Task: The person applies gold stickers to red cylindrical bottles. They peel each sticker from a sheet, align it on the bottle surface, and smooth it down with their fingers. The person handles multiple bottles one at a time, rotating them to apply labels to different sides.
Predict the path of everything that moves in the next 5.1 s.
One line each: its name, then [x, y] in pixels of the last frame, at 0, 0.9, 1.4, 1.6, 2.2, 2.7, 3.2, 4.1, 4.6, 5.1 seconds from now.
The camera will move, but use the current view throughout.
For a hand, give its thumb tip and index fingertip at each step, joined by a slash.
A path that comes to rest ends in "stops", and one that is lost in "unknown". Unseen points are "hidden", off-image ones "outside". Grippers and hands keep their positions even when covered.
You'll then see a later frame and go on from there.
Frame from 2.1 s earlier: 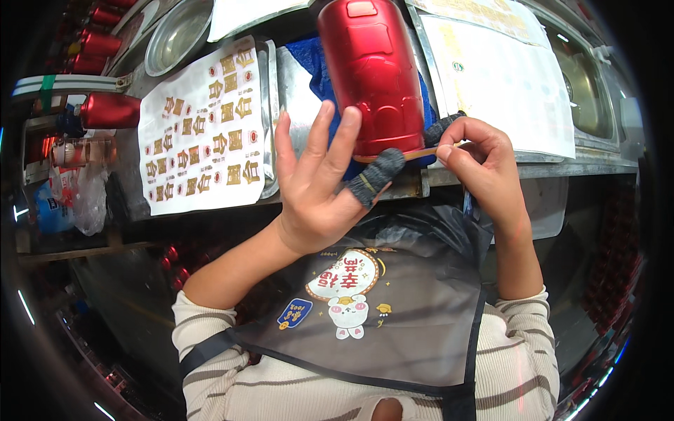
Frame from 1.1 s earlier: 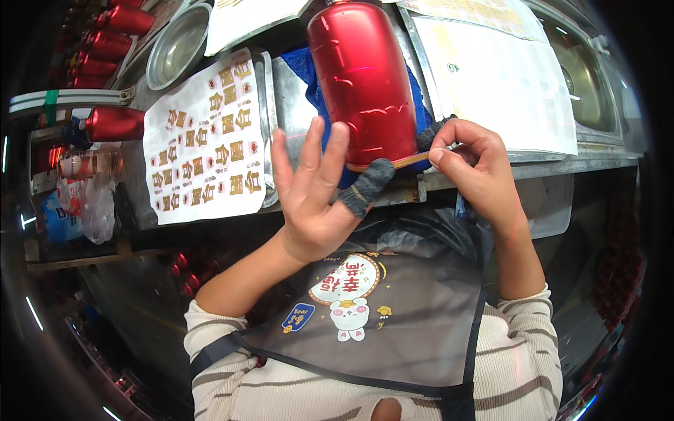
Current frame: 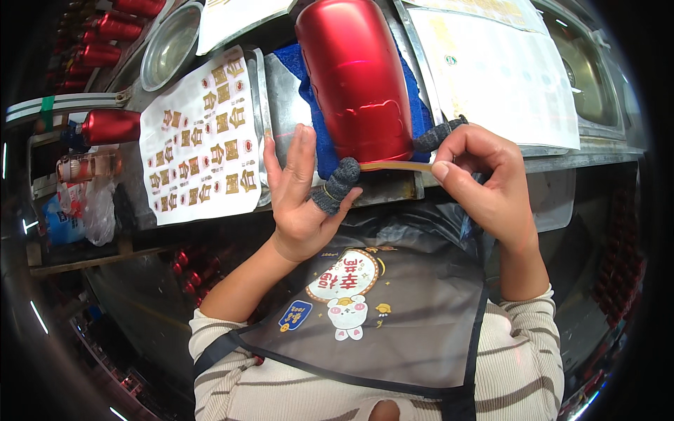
thin gold strip sticker: [388, 165] [379, 166] [388, 162] [386, 163] [396, 161] [377, 166] [387, 160] [368, 159] [379, 162] [385, 161]
dark blue scraper card: [454, 210] [453, 213] [456, 206] [450, 210] [455, 206] [444, 207] [436, 209] [420, 213] hidden hidden
left hand: [351, 189]/[351, 165] [358, 187]/[338, 148] [380, 177]/[393, 163] [381, 166]/[368, 116] [358, 185]/[367, 165] [367, 179]/[344, 131] [360, 195]/[347, 171] [371, 165]/[386, 137] [352, 191]/[341, 163] [361, 189]/[349, 161]
right hand: [441, 166]/[444, 168] [422, 160]/[428, 162] [427, 155]/[429, 155] [420, 161]/[421, 159] [422, 156]/[426, 158] [415, 154]/[419, 152] [369, 162]/[415, 121] [410, 155]/[417, 122] [358, 162]/[394, 110] [360, 154]/[399, 106]

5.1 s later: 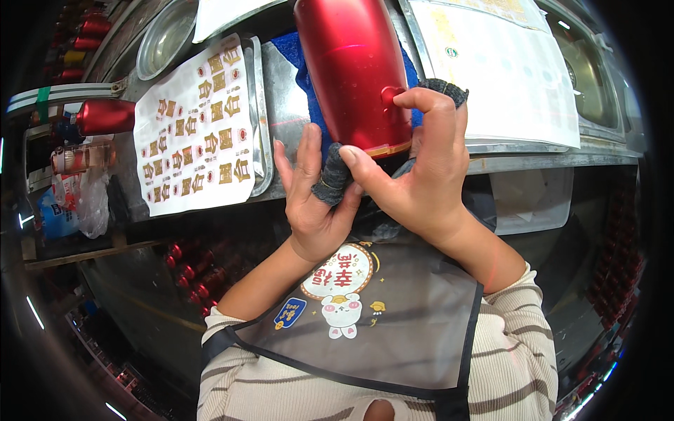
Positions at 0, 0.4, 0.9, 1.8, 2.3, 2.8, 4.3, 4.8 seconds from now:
red bottle: [353, 72] [352, 73] [352, 72] [347, 69] [348, 71] [353, 55] [356, 68] [350, 79]
thin gold strip sticker: [383, 152] [387, 150] [367, 153] [367, 151] [368, 150] [383, 141] [376, 163] [373, 174]
dark blue scraper card: hidden hidden [414, 170] [415, 166] [416, 167] [434, 202] hidden [522, 31]
left hand: [358, 181]/[345, 152] [352, 177]/[346, 154] [352, 179]/[352, 157] [340, 177]/[346, 147] [340, 175]/[347, 147] [381, 168]/[388, 144] [385, 156]/[316, 73] [380, 168]/[300, 83]
right hand: [357, 143]/[399, 93] [367, 150]/[397, 97] [383, 137]/[401, 95] [384, 141]/[393, 94] [388, 142]/[394, 95] [436, 145]/[435, 115] [442, 174]/[437, 151] [509, 2]/outside

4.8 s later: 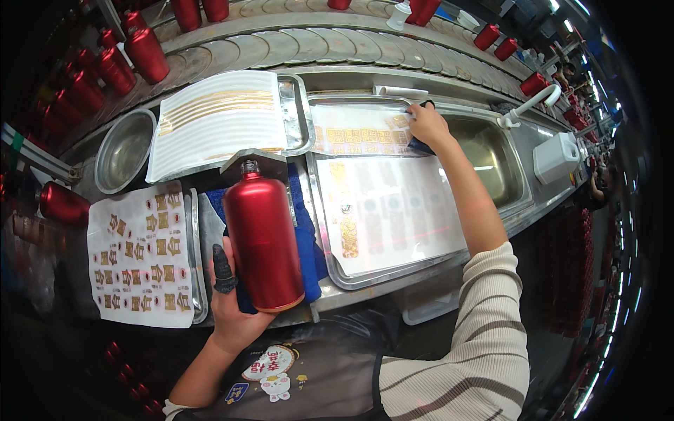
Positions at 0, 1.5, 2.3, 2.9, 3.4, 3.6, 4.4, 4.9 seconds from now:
gold square-seal sticker with script: [400, 122] [262, 234] [267, 232] [266, 232] [268, 235] [264, 234] [267, 238] [260, 241]
dark blue scraper card: [419, 146] [315, 240] [324, 284] [324, 283] [332, 223] [285, 228] [284, 214] [279, 215]
left hand: [287, 299]/[227, 243] [277, 241]/[255, 225] unknown
right hand: [410, 121]/[410, 110] [268, 194]/[264, 187] [277, 238]/[301, 204] [285, 237]/[302, 201] [326, 226]/[348, 177] [279, 222]/[279, 206] [298, 226]/[283, 221] [269, 220]/[274, 210]

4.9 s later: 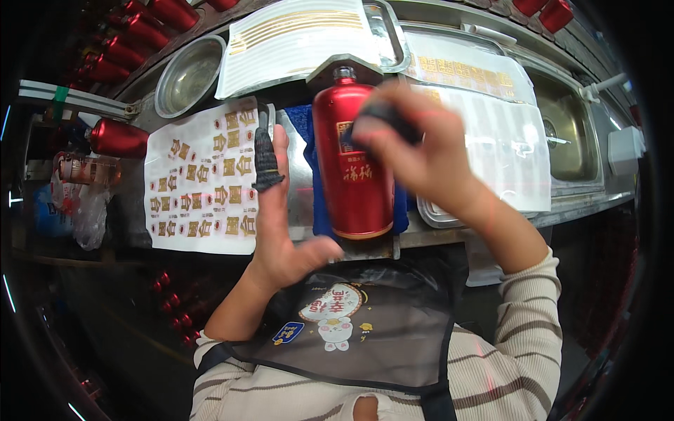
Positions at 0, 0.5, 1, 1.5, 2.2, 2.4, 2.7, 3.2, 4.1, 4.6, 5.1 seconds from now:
red bottle: [353, 156] [359, 157] [367, 151] [380, 157] [380, 157] [380, 157] [380, 157] [367, 154] [358, 159] [356, 159] [351, 155]
gold two-character sticker with red logo: [180, 149] [180, 149] [180, 149] [188, 147] [175, 136] [174, 135] [166, 138] [302, 191] [359, 151] [357, 148] [356, 141]
dark blue scraper card: [379, 126] [440, 205] [413, 223] [456, 223] [463, 221] [457, 222] [447, 236] [433, 230] [405, 217] [403, 215] [403, 195]
left hand: [339, 251]/[284, 134] [373, 238]/[323, 146] [387, 239]/[351, 158] [186, 139]/[176, 132] [179, 124]/[174, 129] [180, 125]/[176, 122] [166, 122]/[163, 119] [302, 171]/[281, 119] [352, 109]/[344, 90] [352, 103]/[342, 77] [358, 175]/[317, 125]
right hand: [366, 131]/[374, 120] [422, 159]/[417, 152] [397, 189]/[409, 139] [443, 173]/[440, 142] [452, 166]/[448, 143] [448, 170]/[443, 146] [440, 189]/[444, 155] [402, 217]/[408, 151] [376, 172]/[394, 119] [376, 171]/[393, 119] [373, 168]/[369, 100]

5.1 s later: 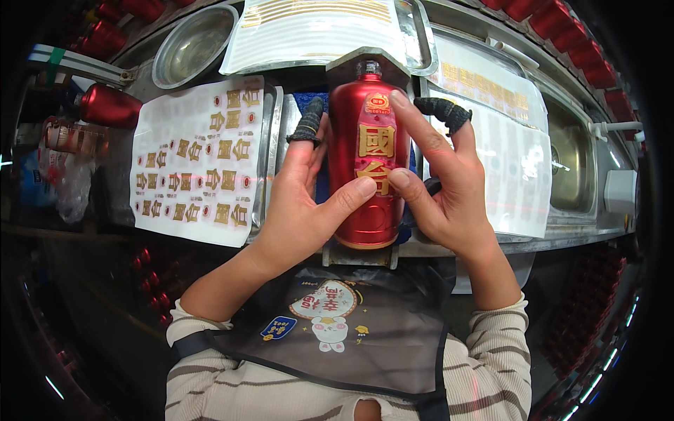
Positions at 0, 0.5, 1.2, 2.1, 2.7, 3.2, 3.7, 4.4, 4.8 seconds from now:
dark blue scraper card: [413, 207] [419, 184] [419, 202] [413, 179] [414, 170] [409, 171] [408, 172] [427, 217] [412, 231]
left hand: [371, 181]/[331, 118] [374, 181]/[348, 130] [366, 144]/[344, 116] [372, 106]/[353, 95] [360, 92]/[354, 82] [370, 97]/[355, 86] [374, 99]/[354, 86] [380, 116]/[345, 107] [367, 180]/[338, 149]
right hand: [388, 176]/[396, 104] [380, 174]/[381, 105] [396, 139]/[408, 96] [390, 111]/[394, 92] [399, 98]/[396, 89] [390, 98]/[394, 90] [392, 103]/[396, 89] [415, 154]/[409, 125] [400, 171]/[408, 132]

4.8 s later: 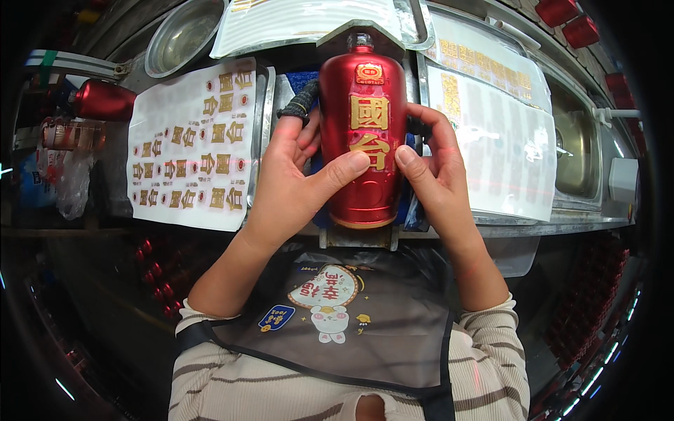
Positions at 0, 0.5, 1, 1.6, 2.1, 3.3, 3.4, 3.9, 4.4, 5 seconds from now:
dark blue scraper card: [413, 210] [400, 214] [404, 199] [401, 173] [403, 173] [411, 210] [432, 191] [394, 75] [423, 101] [432, 124]
left hand: [363, 156]/[331, 126] [370, 154]/[337, 128] [361, 130]/[329, 115] [360, 98]/[339, 88] [371, 95]/[344, 90] [363, 158]/[330, 121] [364, 160]/[331, 123] [377, 172]/[340, 124] [382, 180]/[365, 119] [368, 118]/[356, 91]
right hand: [398, 146]/[406, 108] [380, 147]/[402, 107] [386, 130]/[407, 96] [385, 103]/[407, 81] [386, 96]/[402, 74] [386, 150]/[406, 99] [419, 121]/[416, 103] [394, 73]/[403, 45] [421, 88]/[442, 69] [435, 109]/[454, 90]

